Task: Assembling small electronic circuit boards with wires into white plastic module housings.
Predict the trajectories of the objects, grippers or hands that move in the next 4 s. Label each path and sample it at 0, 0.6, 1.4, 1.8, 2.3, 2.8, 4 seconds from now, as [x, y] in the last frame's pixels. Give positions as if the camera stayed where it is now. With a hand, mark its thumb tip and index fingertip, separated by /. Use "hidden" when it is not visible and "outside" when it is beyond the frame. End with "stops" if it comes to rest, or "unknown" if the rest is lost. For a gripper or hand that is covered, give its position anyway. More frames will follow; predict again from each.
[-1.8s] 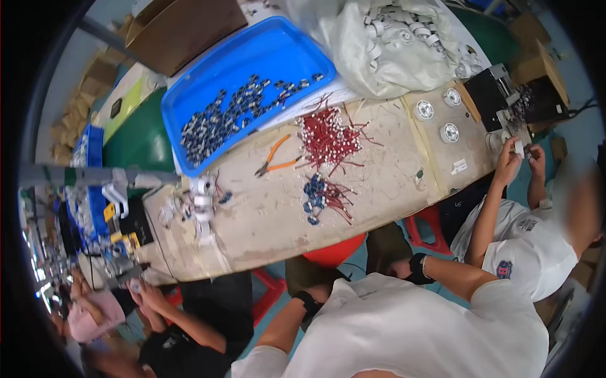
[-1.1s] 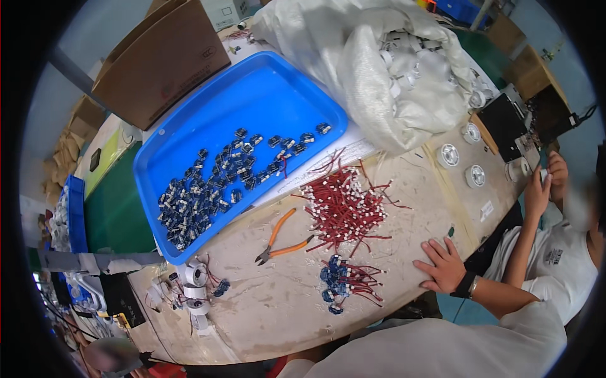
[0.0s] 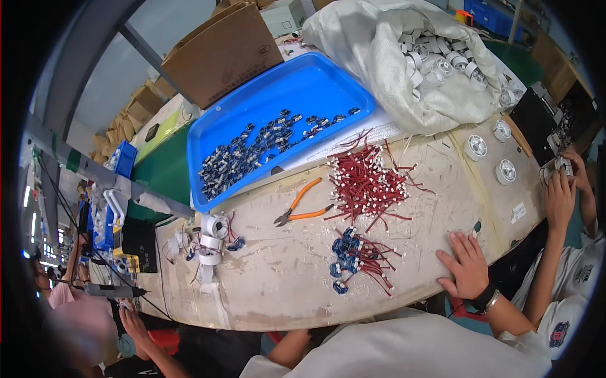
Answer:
orange-handled cutting pliers: [296, 209] [296, 209] [301, 206] [267, 207] stops
right hand: [439, 281]/[442, 255] [436, 277]/[444, 253] [443, 270]/[448, 248] [447, 269]/[451, 247] [438, 279]/[441, 265] [386, 287]/[378, 271] [392, 229]/[396, 223]

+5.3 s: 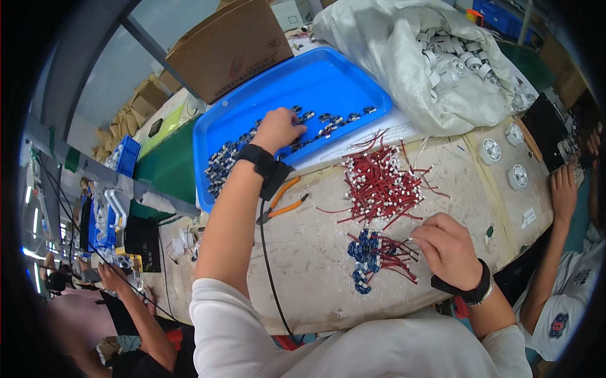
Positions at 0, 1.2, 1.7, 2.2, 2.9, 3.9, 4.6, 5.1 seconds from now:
round white plastic housing: [518, 177] [518, 177] [518, 177] [518, 177] [518, 177] [411, 295] [414, 309] [408, 305]
small blue circuit board: hidden [386, 280] [386, 288] [390, 296] [363, 287] [397, 286] [400, 309] [392, 338]
red wire with white connectors: [407, 242] [397, 287] [398, 292] [404, 299] [398, 296] [424, 299] hidden hidden
left hand: [302, 126]/[296, 122] [375, 279]/[376, 264] [380, 290]/[378, 275] [385, 300]/[383, 285] [357, 292]/[353, 277] [389, 288]/[391, 272] [394, 313]/[392, 302] [378, 305]/[391, 268]
right hand: [420, 242]/[418, 236] [394, 283]/[394, 281] [394, 290]/[396, 288] [399, 298]/[402, 297] [513, 194]/[514, 185] [412, 285]/[407, 276] [414, 310]/[415, 308] [410, 327]/[410, 320]

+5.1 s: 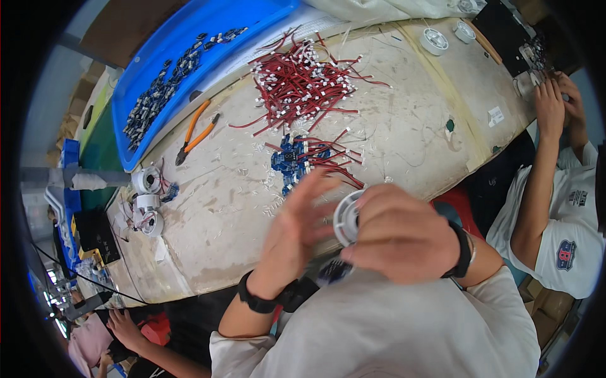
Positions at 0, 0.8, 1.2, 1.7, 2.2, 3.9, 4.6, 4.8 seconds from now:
round white plastic housing: [350, 218] [323, 221] [323, 220] [319, 222] [303, 216] [166, 191] stops
small blue circuit board: [333, 271] [337, 287] [335, 284] [346, 270] [340, 271] [180, 226] stops
red wire with white connectors: hidden [340, 263] [337, 262] [341, 256] [330, 254] [172, 211] stops
left hand: [304, 224]/[322, 174] [296, 233]/[327, 179] [301, 229]/[329, 179] [307, 243]/[323, 183] [288, 215]/[302, 178] [273, 208]/[267, 182] [199, 153]/[195, 131] [151, 73]/[151, 72]
right hand: [363, 252]/[357, 240] [349, 231]/[339, 209] [350, 234]/[339, 220] [332, 236]/[341, 215] [330, 232]/[322, 216] [354, 168]/[346, 148] [278, 97]/[277, 90] [276, 66]/[275, 62]

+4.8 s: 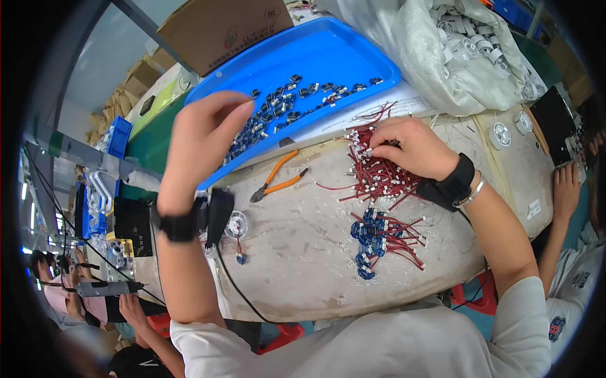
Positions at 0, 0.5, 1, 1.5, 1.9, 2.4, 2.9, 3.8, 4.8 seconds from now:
small blue circuit board: hidden hidden [404, 259] [400, 282] [392, 290] [391, 279] [400, 286] [400, 299] [403, 287]
red wire with white connectors: [371, 152] [421, 155] [418, 248] [415, 275] [408, 281] [415, 277] [407, 287] [410, 302] [411, 290]
left hand: [255, 115]/[251, 110] [281, 95]/[276, 93] [391, 256]/[405, 243] [396, 287]/[403, 267] [392, 282]/[395, 275] [393, 283]/[397, 265] [392, 289]/[397, 276] [397, 304]/[400, 288] [399, 289]/[403, 273]
right hand: [377, 148]/[375, 143] [427, 162]/[423, 155] [421, 249]/[418, 239] [419, 276]/[421, 270] [417, 288]/[416, 281] [414, 283]/[413, 276] [414, 289]/[416, 287] [411, 304]/[416, 301] [412, 294]/[414, 290]

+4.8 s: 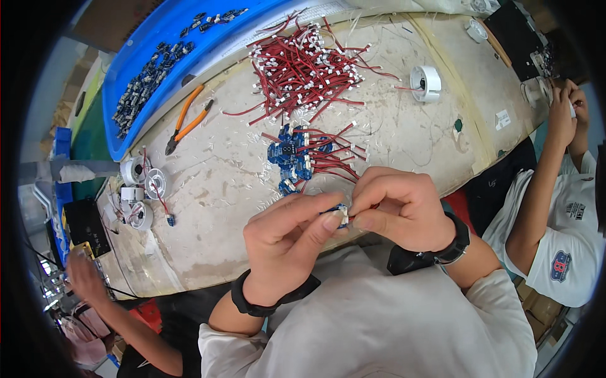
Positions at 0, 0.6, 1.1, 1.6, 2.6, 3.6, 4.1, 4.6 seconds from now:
round white plastic housing: [425, 83] [425, 83] [417, 104] [409, 124] [414, 144] [373, 173] [407, 130] [428, 175]
small blue circuit board: [339, 215] [307, 209] [314, 206] [213, 132] hidden [306, 83] [373, 77] [387, 114]
red wire with white connectors: [352, 218] [347, 190] [356, 194] [236, 114] hidden [352, 46] [430, 54] [434, 90]
left hand: [335, 219]/[335, 197] [310, 213]/[311, 193] [312, 206]/[312, 188] [204, 122]/[205, 107] [129, 99]/[133, 93] [294, 80]/[303, 55] [167, 69]/[159, 83] [124, 48]/[122, 57]
right hand: [355, 224]/[355, 219] [402, 134]/[404, 128] [401, 93]/[400, 90] [407, 126]/[409, 121] [428, 133]/[425, 127] [360, 140]/[345, 127] [400, 101]/[387, 89] [410, 138]/[398, 122]

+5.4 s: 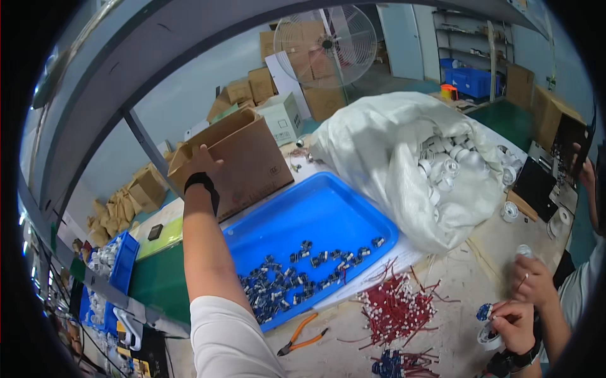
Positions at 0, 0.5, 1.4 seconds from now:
brown cardboard box: [235, 163] [229, 155] [217, 163]
round white plastic housing: [490, 336] [481, 352] [474, 372]
small blue circuit board: [484, 312] [474, 326] [461, 346]
red wire with white connectors: [497, 311] [509, 306] hidden
left hand: [216, 160]/[203, 148] [237, 196]/[232, 193] [239, 201]/[234, 189]
right hand: [495, 321]/[494, 321] [483, 338]/[481, 334] [470, 358]/[469, 348]

